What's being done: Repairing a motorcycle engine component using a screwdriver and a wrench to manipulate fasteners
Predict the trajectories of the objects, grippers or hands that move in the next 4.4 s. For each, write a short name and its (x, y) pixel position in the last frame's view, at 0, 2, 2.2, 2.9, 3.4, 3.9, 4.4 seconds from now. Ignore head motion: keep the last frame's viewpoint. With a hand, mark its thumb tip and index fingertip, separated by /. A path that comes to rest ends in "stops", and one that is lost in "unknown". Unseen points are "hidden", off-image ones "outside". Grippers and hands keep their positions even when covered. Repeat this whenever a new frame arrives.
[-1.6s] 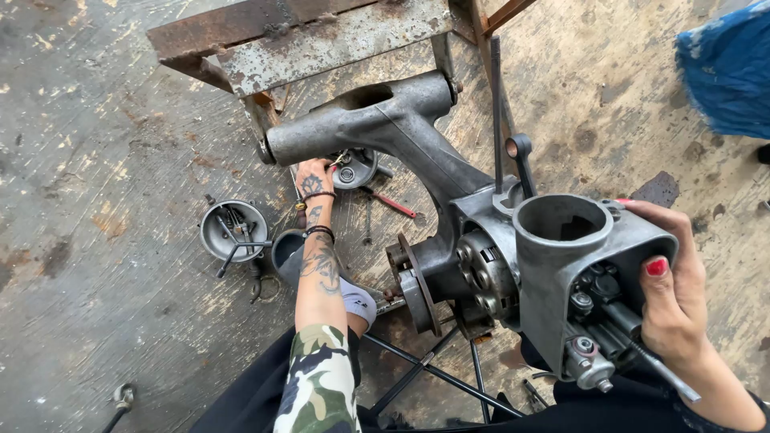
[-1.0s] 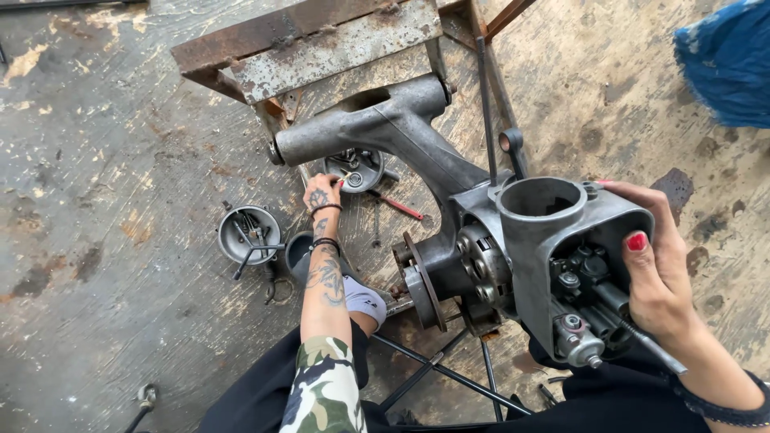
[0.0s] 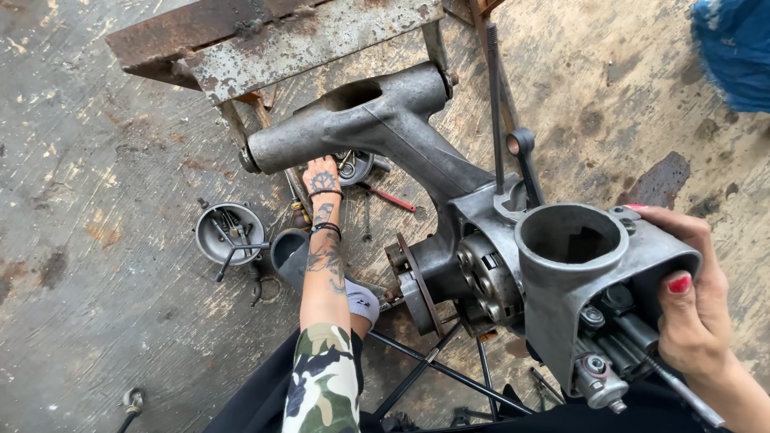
left hand: (328, 165)/(329, 164) (258, 211)/(259, 210) (259, 221)/(247, 214) (242, 213)/(239, 209) (234, 196)/(228, 206) (303, 200)/(283, 167) (543, 271)/(522, 223)

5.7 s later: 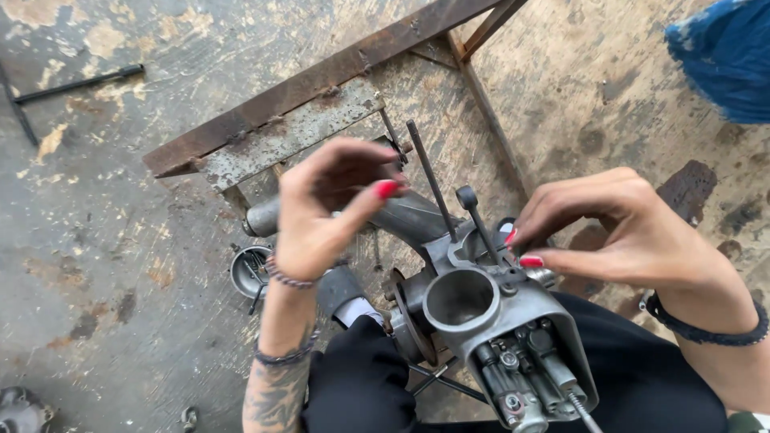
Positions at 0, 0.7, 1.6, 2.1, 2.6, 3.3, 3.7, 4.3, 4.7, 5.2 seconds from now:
screwdriver with yellow and brown handle: (310, 243) (310, 243) (310, 243) (310, 243) (310, 243) (310, 243) (300, 244) (284, 245) (218, 349) (422, 150)
small metal screw: hidden hidden (518, 276) (561, 284) (505, 273) hidden hidden hidden hidden hidden
left hand: (394, 191)/(396, 164) (340, 265)/(340, 259) (365, 206)/(357, 211) (377, 229)/(374, 232) (346, 234)/(326, 225) (372, 294)/(355, 281) (367, 307)/(355, 298) (364, 352)/(359, 344) (233, 324)/(236, 333) (514, 207)/(465, 195)
right hand: (524, 263)/(514, 247) (513, 285)/(515, 291) (536, 290)/(520, 277) (571, 304)/(559, 275) (520, 282)/(511, 274) (508, 252)/(493, 248) (512, 265)/(493, 268) (512, 265)/(487, 273) (506, 267)/(484, 265) (499, 260)/(505, 246)

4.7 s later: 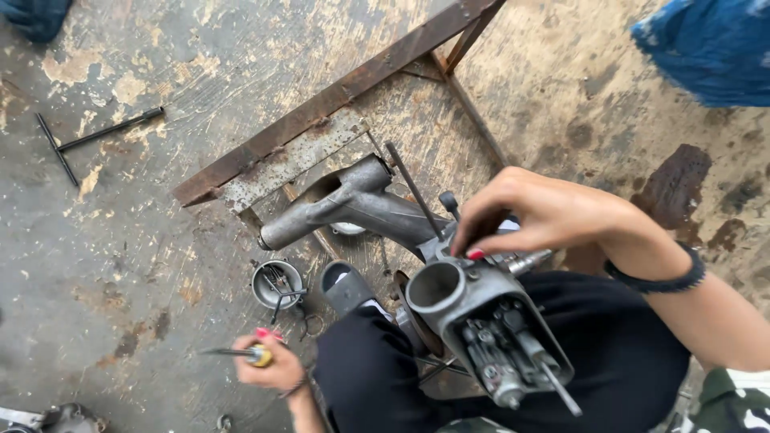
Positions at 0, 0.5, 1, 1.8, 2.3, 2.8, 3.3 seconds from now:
screwdriver with yellow and brown handle: (249, 354) (414, 162) (426, 187) (445, 189) (432, 172) (484, 157) (606, 88)
left hand: (260, 326)/(263, 334) (476, 208)/(436, 201) (478, 239)/(442, 225) (487, 251)/(457, 223) (491, 231)/(452, 210) (499, 238)/(469, 180) (502, 252)/(478, 228)
right hand: (471, 256)/(454, 256) (468, 252)/(472, 240) (474, 241)/(477, 234) (479, 239)/(475, 238) (482, 197)/(463, 168) (474, 190)/(466, 166) (633, 73)/(575, 56)

